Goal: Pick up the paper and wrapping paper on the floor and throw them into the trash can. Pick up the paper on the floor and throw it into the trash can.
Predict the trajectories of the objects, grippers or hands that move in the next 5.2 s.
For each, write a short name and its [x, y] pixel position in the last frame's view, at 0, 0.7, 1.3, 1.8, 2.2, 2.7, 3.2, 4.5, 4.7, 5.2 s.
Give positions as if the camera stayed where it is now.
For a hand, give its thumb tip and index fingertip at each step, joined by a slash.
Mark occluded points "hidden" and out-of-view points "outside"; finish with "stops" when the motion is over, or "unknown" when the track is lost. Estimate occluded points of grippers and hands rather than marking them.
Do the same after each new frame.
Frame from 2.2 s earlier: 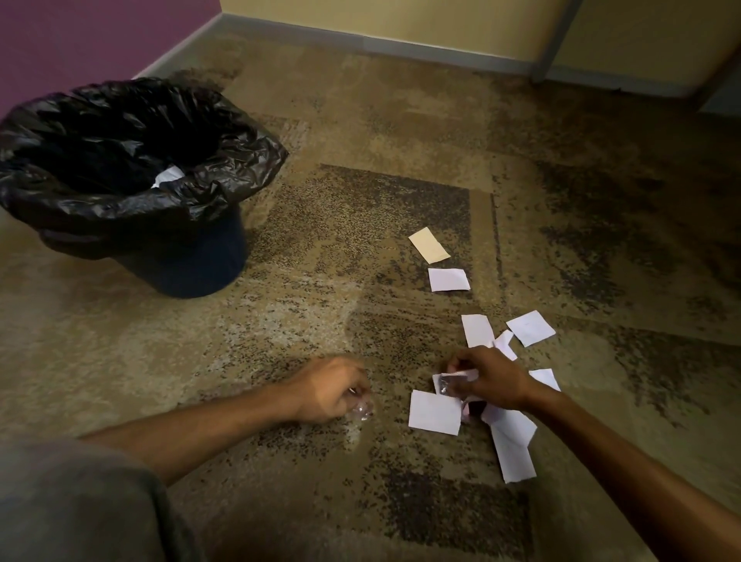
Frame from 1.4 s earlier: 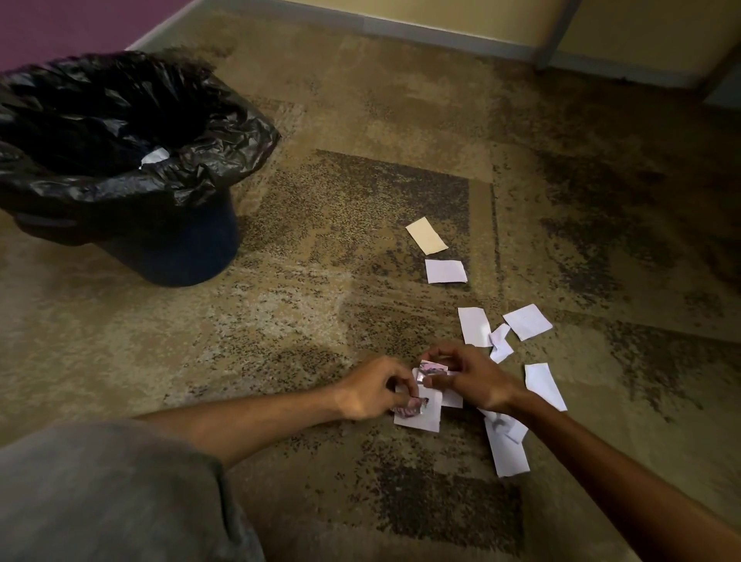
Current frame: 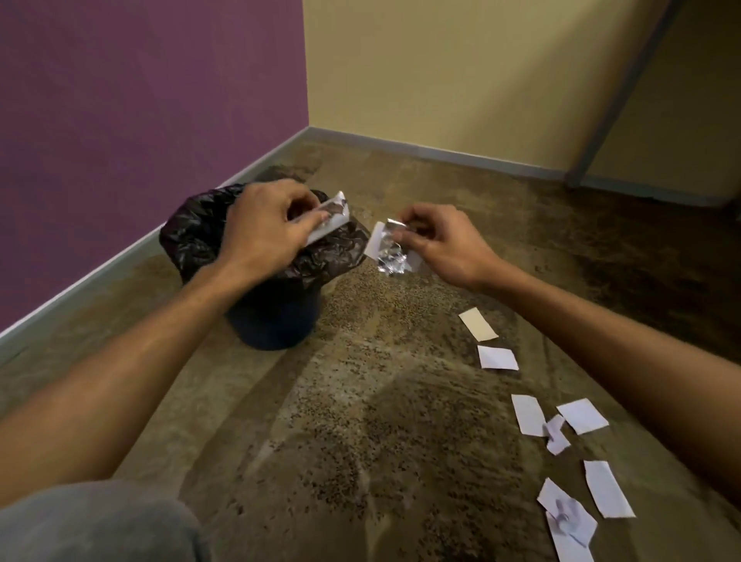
yellow paper slip: [478, 324] [478, 324] [478, 324] [478, 324] [478, 324] [478, 324] [487, 332] [459, 363] [455, 343] [438, 258]
white paper slip: [498, 358] [498, 358] [498, 358] [498, 358] [498, 358] [498, 358] [493, 355] [508, 323] [508, 312] [499, 252]
left hand: [329, 210]/[321, 208] [260, 235]/[236, 204] [370, 314]/[370, 280] [409, 333]/[420, 305] [458, 338]/[461, 316] [473, 346]/[474, 335] [463, 337]/[489, 319] [449, 366]/[439, 358] [449, 339]/[444, 337] [429, 244]/[421, 250]
right hand: [394, 233]/[390, 237] [303, 228]/[315, 188] [402, 315]/[401, 283] [481, 351]/[480, 330] [503, 362]/[507, 343] [499, 367]/[507, 346] [496, 371]/[500, 353] [511, 337]/[512, 324] [514, 323]/[510, 324] [507, 263]/[502, 259]

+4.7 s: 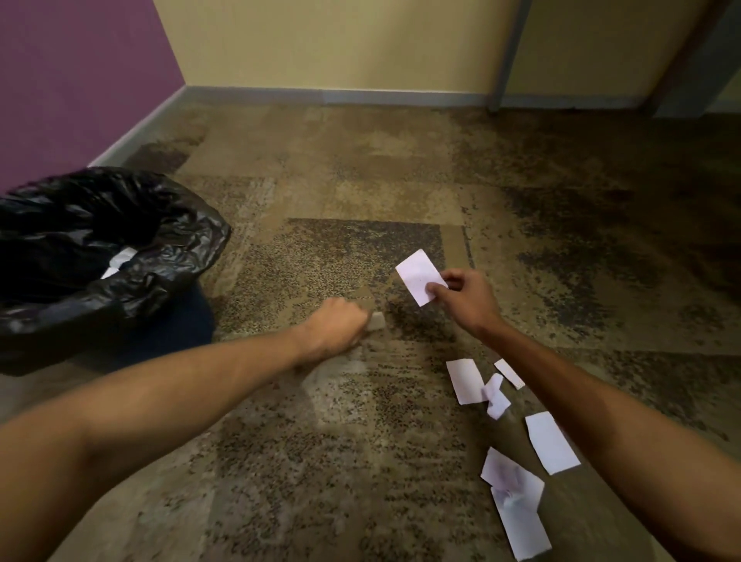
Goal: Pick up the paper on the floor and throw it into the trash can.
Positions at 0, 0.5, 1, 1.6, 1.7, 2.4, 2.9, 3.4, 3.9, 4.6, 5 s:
yellow paper slip: [375, 321] [315, 233] [120, 147] [39, 245] [81, 278] hidden hidden hidden hidden hidden hidden
white paper slip: [421, 277] [386, 210] [215, 136] [89, 208] [81, 250] hidden hidden hidden hidden hidden hidden
white paper slip: [465, 381] [465, 381] [465, 381] [465, 381] [465, 381] [465, 381] [465, 381] [465, 381] [465, 381] [465, 398] [441, 389]
left hand: [365, 320]/[360, 318] [293, 219]/[290, 228] [77, 124]/[78, 130] outside/[1, 225] [18, 213]/[24, 222] [210, 237]/[198, 177] [345, 283]/[337, 224] [447, 320]/[441, 276] [458, 363]/[450, 337] [460, 396]/[469, 369] [432, 372]/[435, 375]
right hand: [431, 287]/[428, 289] [400, 222]/[395, 219] [256, 147]/[254, 154] [121, 215]/[121, 200] [111, 235]/[109, 193] [229, 274]/[227, 219] [401, 270]/[410, 222] [485, 322]/[487, 286] [518, 381]/[522, 341] [523, 379]/[519, 351] [518, 370]/[532, 377]

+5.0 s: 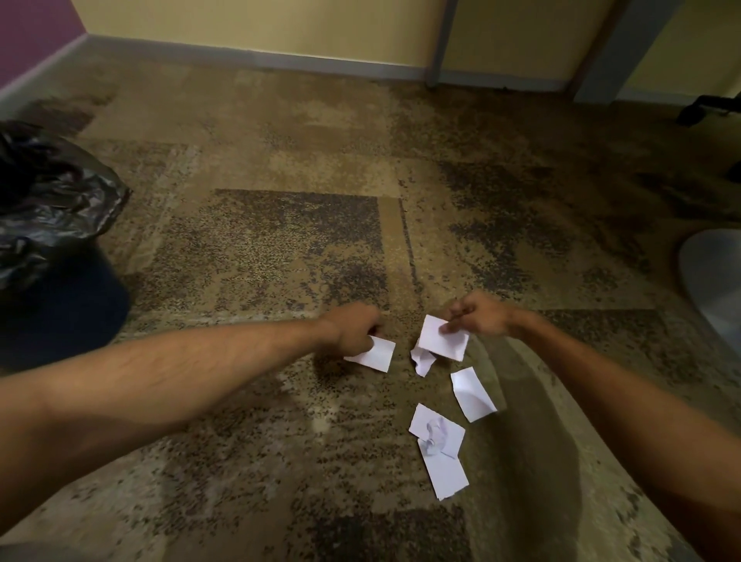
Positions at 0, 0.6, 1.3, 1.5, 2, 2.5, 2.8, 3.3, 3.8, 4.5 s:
white paper slip: [373, 353] [340, 337] [271, 260] [197, 204] outside outside hidden hidden hidden hidden
white paper slip with crumpled scrap: [442, 338] [418, 363] [332, 290] [270, 249] outside outside hidden hidden hidden hidden
left hand: [364, 338]/[367, 341] [333, 322]/[339, 323] [254, 250]/[264, 248] [173, 196]/[188, 192] outside outside outside [118, 205]/[96, 151] [328, 296]/[324, 243] [385, 398]/[384, 352]
right hand: [443, 330]/[455, 335] [413, 357]/[410, 346] [339, 285]/[343, 274] [284, 244]/[287, 233] [26, 145]/[30, 133] outside outside [162, 239]/[153, 176] [365, 269]/[369, 230] [468, 380]/[467, 357]

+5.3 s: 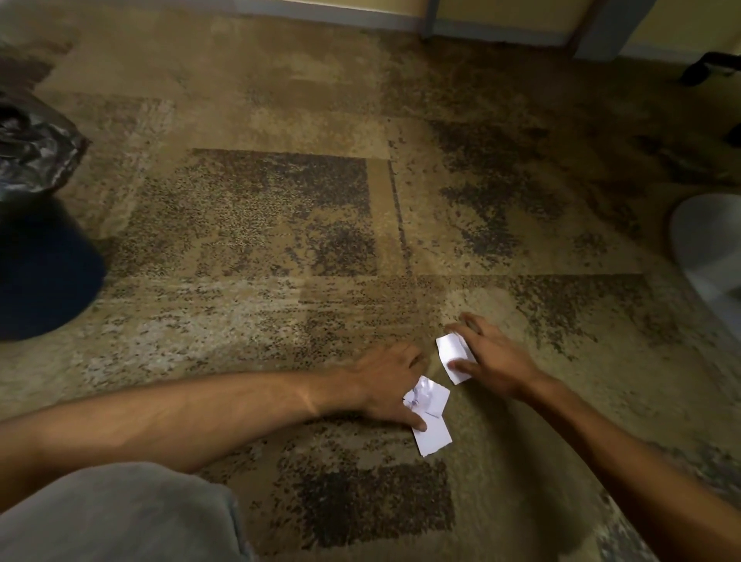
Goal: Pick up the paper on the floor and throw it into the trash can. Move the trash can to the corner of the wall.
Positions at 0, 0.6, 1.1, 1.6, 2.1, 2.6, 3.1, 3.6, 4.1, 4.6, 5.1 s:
long white paper slip: [456, 357] [463, 368] [465, 356] [465, 351] [429, 323] [322, 251] [55, 146] outside outside hidden hidden
bunch of white paper scraps: [428, 413] [429, 428] [437, 435] [435, 423] [385, 338] [197, 213] outside outside outside hidden hidden
blue trash can with black liner: [41, 214] [41, 214] [41, 214] [41, 214] [41, 214] [41, 214] [41, 214] [41, 214] [41, 214] [37, 212] [22, 219]
left hand: [429, 423]/[422, 363] [420, 441]/[438, 391] [415, 424]/[417, 407] [404, 400]/[410, 396] [361, 337]/[352, 328] [191, 230]/[191, 223] outside outside outside outside outside
right hand: [448, 363]/[447, 324] [449, 352]/[454, 345] [450, 342]/[454, 338] [452, 334]/[455, 330] [419, 302]/[418, 294] [329, 229]/[317, 205] [97, 102]/[90, 98] outside outside outside outside/[10, 150]

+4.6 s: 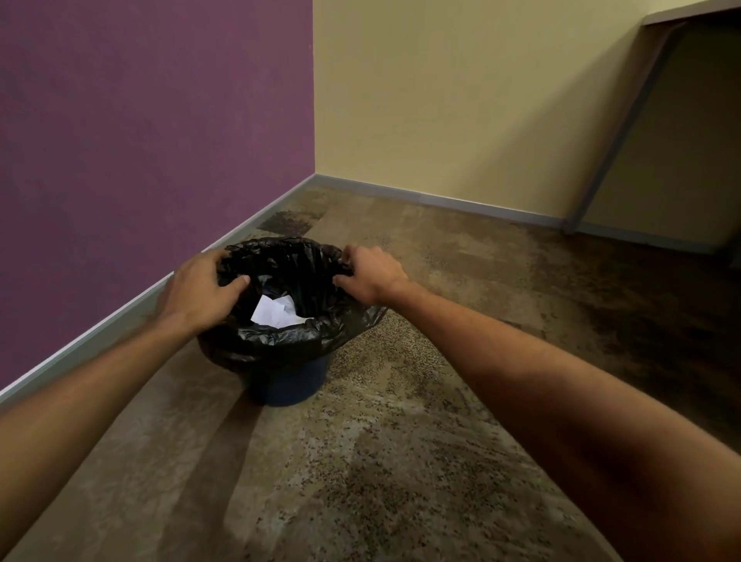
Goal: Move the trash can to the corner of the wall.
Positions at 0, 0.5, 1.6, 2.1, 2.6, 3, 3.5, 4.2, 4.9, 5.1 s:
blue trash can with black liner: [286, 315] [273, 316] [339, 160] outside outside outside outside [361, 58] [345, 143] [340, 165]
left hand: [247, 275]/[229, 253] [201, 297]/[200, 307] outside outside outside outside outside outside [311, 31]/[310, 34] [308, 71]/[306, 73]
right hand: [336, 273]/[343, 263] [342, 292]/[348, 297] outside outside outside outside outside outside [385, 28]/[383, 37] [376, 66]/[374, 72]

